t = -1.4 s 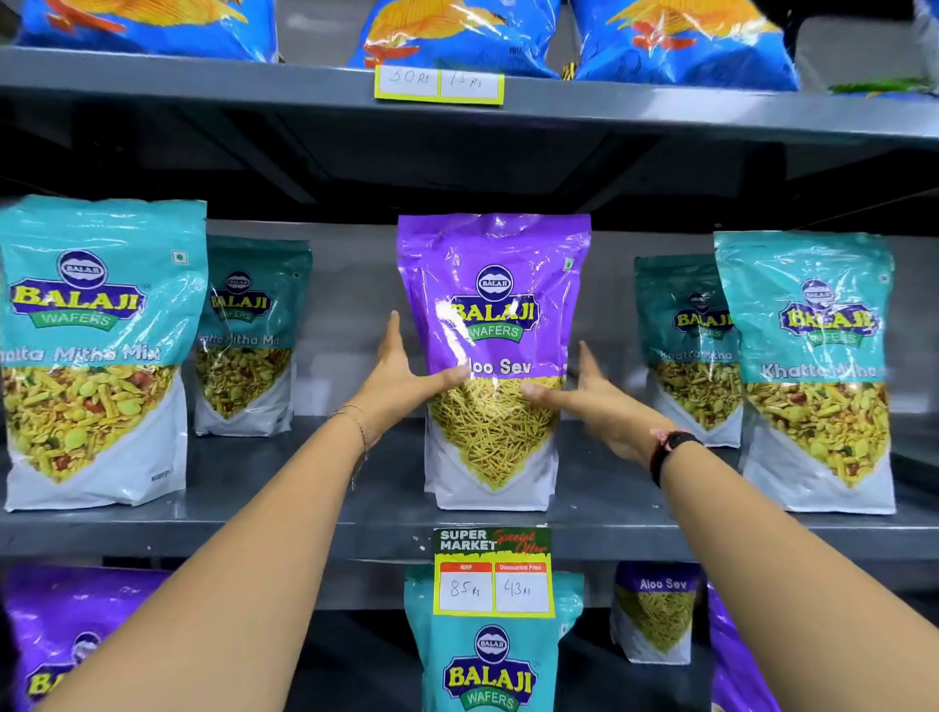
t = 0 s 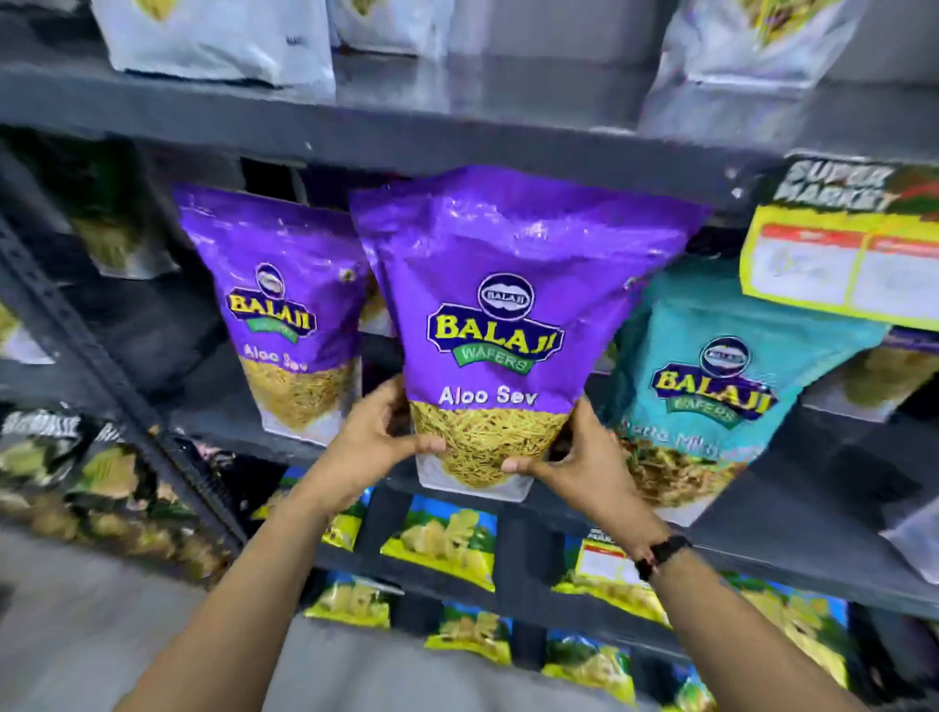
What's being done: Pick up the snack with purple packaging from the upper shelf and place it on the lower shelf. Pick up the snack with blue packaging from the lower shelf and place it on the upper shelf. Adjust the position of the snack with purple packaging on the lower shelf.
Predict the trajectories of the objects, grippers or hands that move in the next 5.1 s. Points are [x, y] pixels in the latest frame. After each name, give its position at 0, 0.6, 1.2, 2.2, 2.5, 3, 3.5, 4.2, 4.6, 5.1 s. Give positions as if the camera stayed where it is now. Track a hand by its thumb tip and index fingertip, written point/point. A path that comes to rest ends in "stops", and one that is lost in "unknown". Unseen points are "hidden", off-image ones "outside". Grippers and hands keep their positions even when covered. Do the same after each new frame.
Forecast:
purple Balaji Aloo Sev pouch: [496, 338] [491, 347] [515, 371] [515, 371] [515, 371] [515, 371] [515, 371] [501, 356] [631, 386] [655, 395]
teal Balaji Khatta Mitha Mix pouch: [712, 396] [712, 396] [688, 393] hidden hidden outside [860, 106] stops
left hand: [445, 455]/[440, 400] [456, 420]/[432, 364] [643, 472]/[602, 389] outside unknown
right hand: [492, 468]/[535, 394] [497, 447]/[552, 379] [690, 477]/[717, 413] unknown

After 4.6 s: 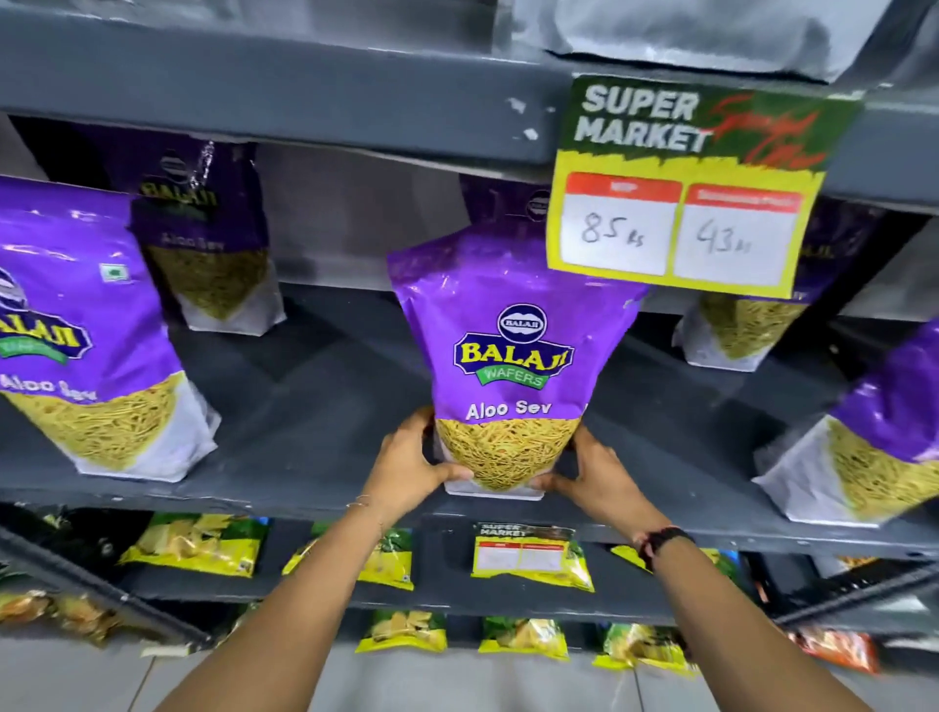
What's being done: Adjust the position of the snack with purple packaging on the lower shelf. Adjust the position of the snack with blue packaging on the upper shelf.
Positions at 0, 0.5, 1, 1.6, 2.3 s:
purple Balaji Aloo Sev pouch: [511, 367] [534, 375] [538, 376] [599, 409] [599, 409]
teal Balaji Khatta Mitha Mix pouch: [697, 29] [697, 29] [697, 29] [697, 29] outside
left hand: [471, 469]/[448, 415] [498, 477]/[474, 422] [499, 477]/[477, 420] [385, 92]/outside outside
right hand: [527, 476]/[541, 422] [552, 486]/[565, 432] [556, 486]/[570, 426] outside outside

